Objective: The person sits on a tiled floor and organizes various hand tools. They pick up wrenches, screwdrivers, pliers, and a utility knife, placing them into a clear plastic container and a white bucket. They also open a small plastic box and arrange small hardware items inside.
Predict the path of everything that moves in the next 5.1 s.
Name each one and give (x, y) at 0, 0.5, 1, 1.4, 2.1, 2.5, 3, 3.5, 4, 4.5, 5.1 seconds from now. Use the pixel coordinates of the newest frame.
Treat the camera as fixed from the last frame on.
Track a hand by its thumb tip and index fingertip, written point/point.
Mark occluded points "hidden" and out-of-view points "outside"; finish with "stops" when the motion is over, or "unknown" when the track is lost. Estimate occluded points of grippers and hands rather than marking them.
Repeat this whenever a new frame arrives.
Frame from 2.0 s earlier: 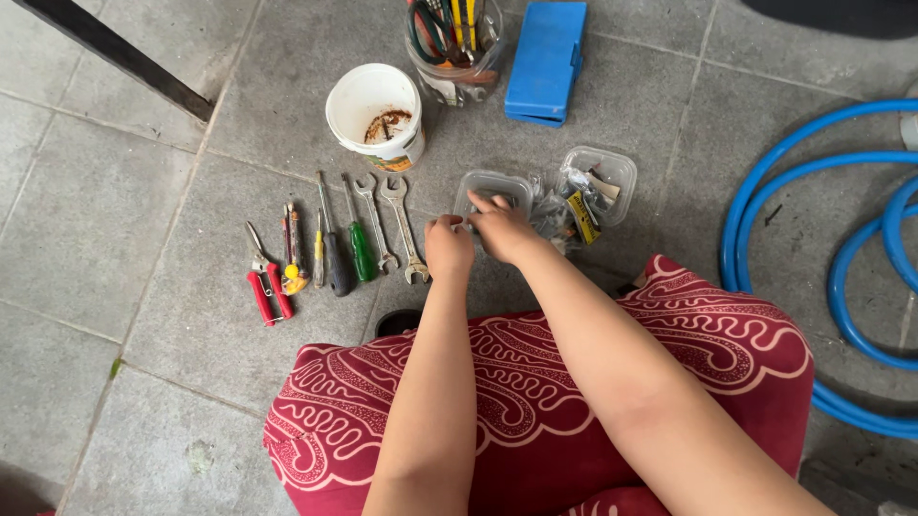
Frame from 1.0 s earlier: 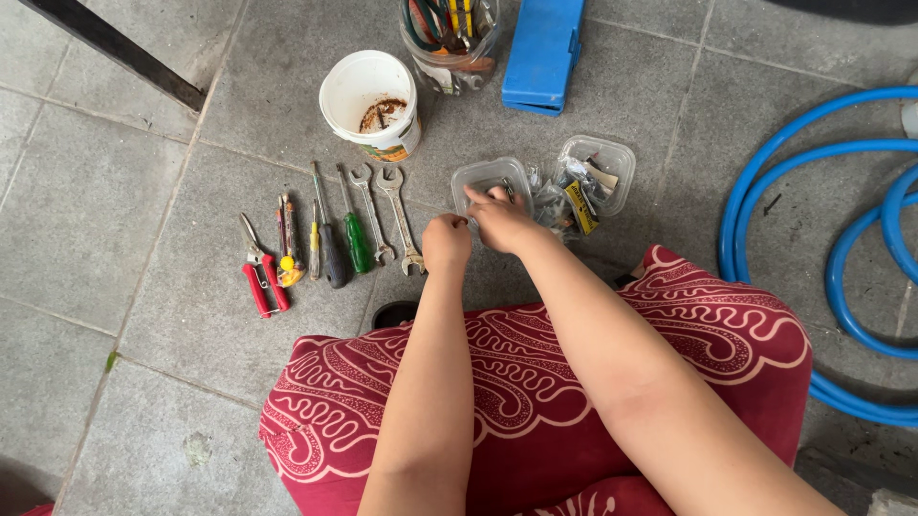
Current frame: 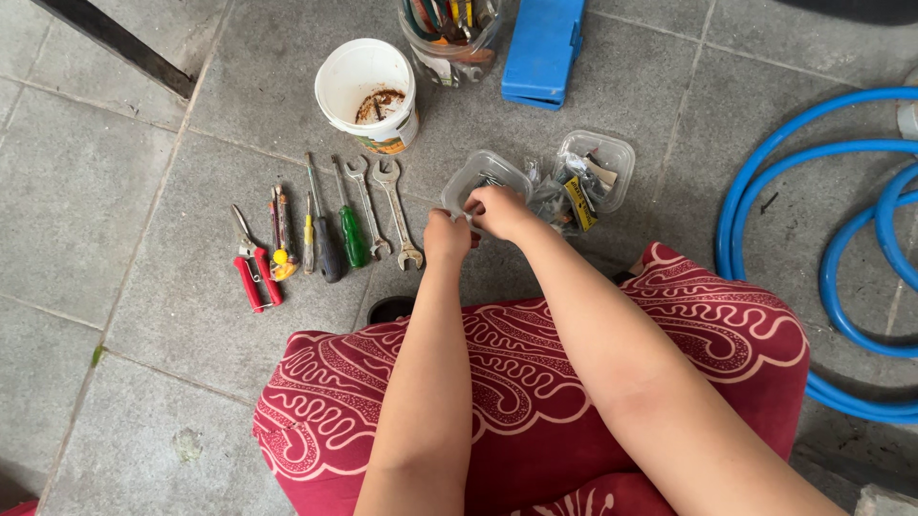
small clear plastic container: (485, 182) (490, 198) (473, 181) (478, 170) (486, 177) (491, 163) (507, 135) (513, 154) (493, 159) stops
bunch of metal nails: (491, 181) (490, 197) (468, 181) hidden hidden hidden (492, 188) stops
left hand: (460, 217)/(449, 214) (457, 215)/(451, 215) (449, 208)/(442, 204) (461, 203)/(457, 199) (476, 215)/(472, 211) (465, 212)/(459, 210) (446, 209)/(437, 208) (299, 186)/(306, 186) (271, 216)/(283, 206) (250, 216)/(265, 204) (252, 208)/(264, 201)
right hand: (472, 221)/(467, 209) (509, 170)/(505, 167) (507, 157)/(506, 161) (502, 152)/(499, 158) (517, 164)/(508, 161) (528, 148)/(514, 139) (523, 153)/(517, 153) (509, 173)/(507, 172) (440, 245)/(444, 233) (410, 249)/(419, 231) (414, 244)/(429, 241)

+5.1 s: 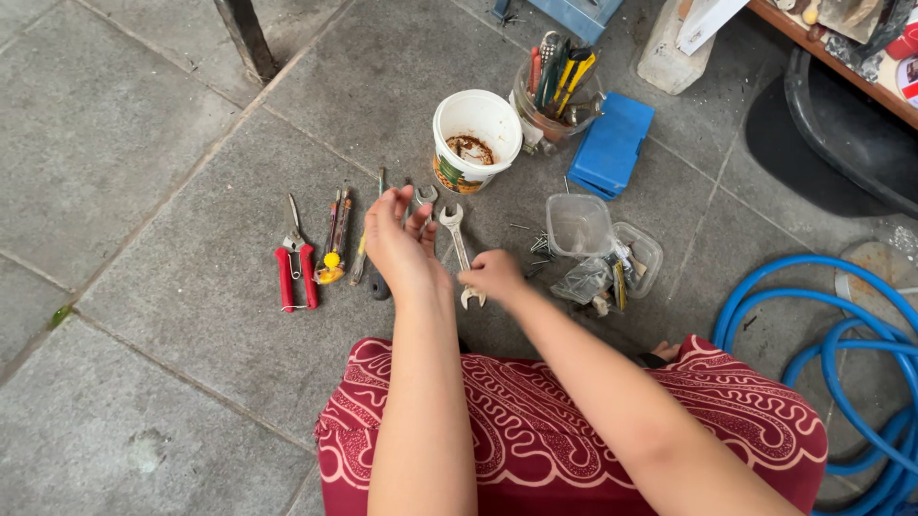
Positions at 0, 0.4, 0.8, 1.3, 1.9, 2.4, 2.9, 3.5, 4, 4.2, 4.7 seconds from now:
large open-end wrench: (462, 255) (462, 221) (440, 209) (432, 208) (454, 192) (525, 199) (507, 212) (470, 230) stops
small white bucket: (476, 139) (476, 139) (476, 139) (475, 147) (492, 234) (492, 234) (489, 230) (486, 229) (477, 232) stops
left hand: (388, 197)/(394, 194) (431, 208)/(421, 209) (439, 206)/(452, 198) (424, 199)/(437, 190) (451, 191)/(460, 182) (462, 194)/(468, 214) (451, 251)/(436, 237) (447, 249)/(435, 240) (522, 221)/(494, 173) (517, 223)/(477, 181) (361, 195)/(368, 203)
right hand: (460, 278)/(470, 279) (476, 255)/(475, 250) (471, 232)/(472, 236) (482, 202)/(477, 186) (525, 233)/(510, 229) (564, 174)/(566, 184) (506, 189)/(511, 183) (510, 188)/(510, 166) (526, 172)/(475, 188) (616, 165)/(521, 161) (562, 209)/(512, 202)

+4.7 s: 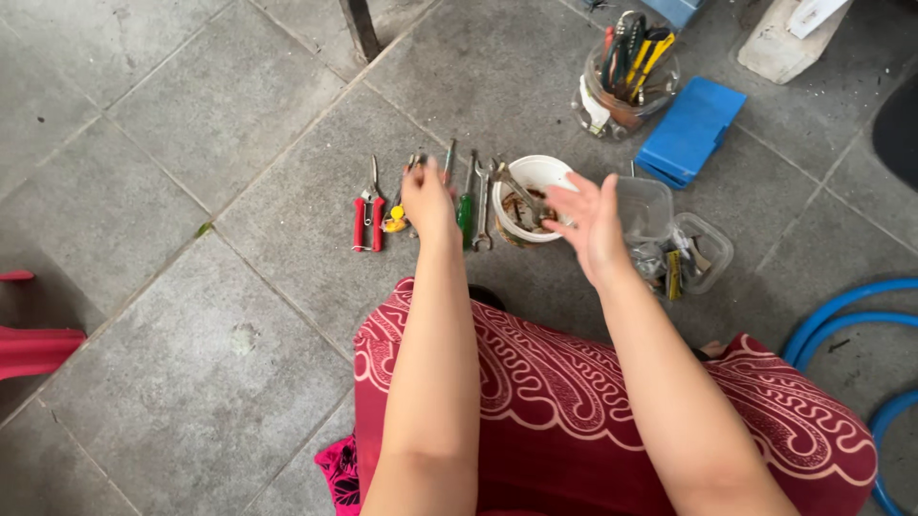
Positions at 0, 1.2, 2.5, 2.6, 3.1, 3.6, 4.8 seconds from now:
smaller open-end wrench: (483, 204) hidden (571, 196) (570, 199) (549, 219) (556, 227) (568, 230)
rusty yellow utility knife: (400, 205) (400, 205) (400, 205) (400, 205) (400, 205) (400, 205) (390, 140)
left hand: (430, 157)/(436, 166) (472, 219)/(460, 222) (547, 218)/(544, 213) (543, 220)/(541, 216) (501, 195)/(497, 189) (469, 181)/(458, 181) (404, 158)/(386, 164)
right hand: (614, 180)/(570, 174) (624, 183)/(558, 181) (601, 186)/(617, 149) (601, 183)/(602, 161) (564, 214)/(554, 208) (570, 236)/(560, 221) (584, 203)/(583, 192)

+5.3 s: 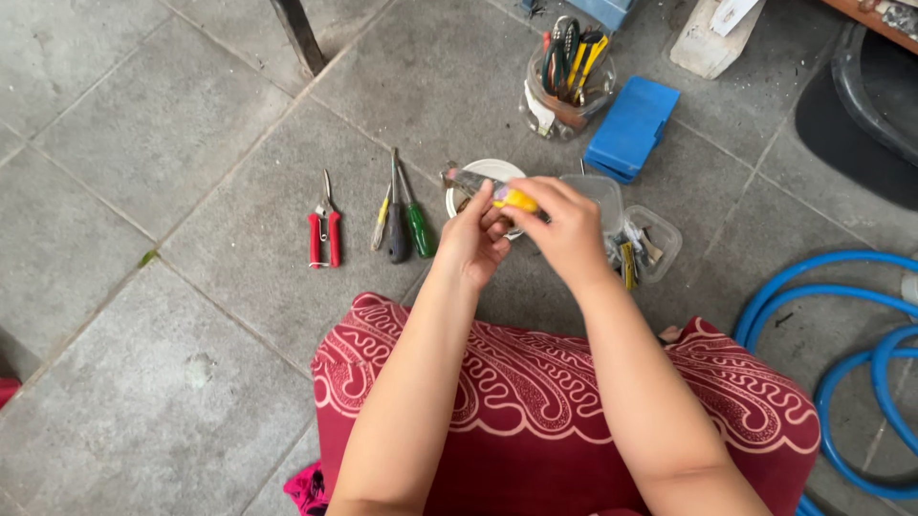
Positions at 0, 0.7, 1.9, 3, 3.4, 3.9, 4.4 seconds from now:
rusty yellow utility knife: (491, 189) (458, 203) (468, 160) (474, 205) (464, 213) stops
left hand: (487, 182)/(496, 200) (318, 203)/(348, 179) (468, 166)/(472, 163) (396, 174)/(396, 173) (385, 177)/(392, 177) (384, 178)/(391, 180) (395, 223)/(389, 228)
right hand: (508, 210)/(512, 180) (456, 206)/(470, 199) (526, 177)/(517, 179) (479, 224)/(469, 197) (474, 225)/(458, 204) (477, 224)/(467, 202) (487, 218)/(484, 196)

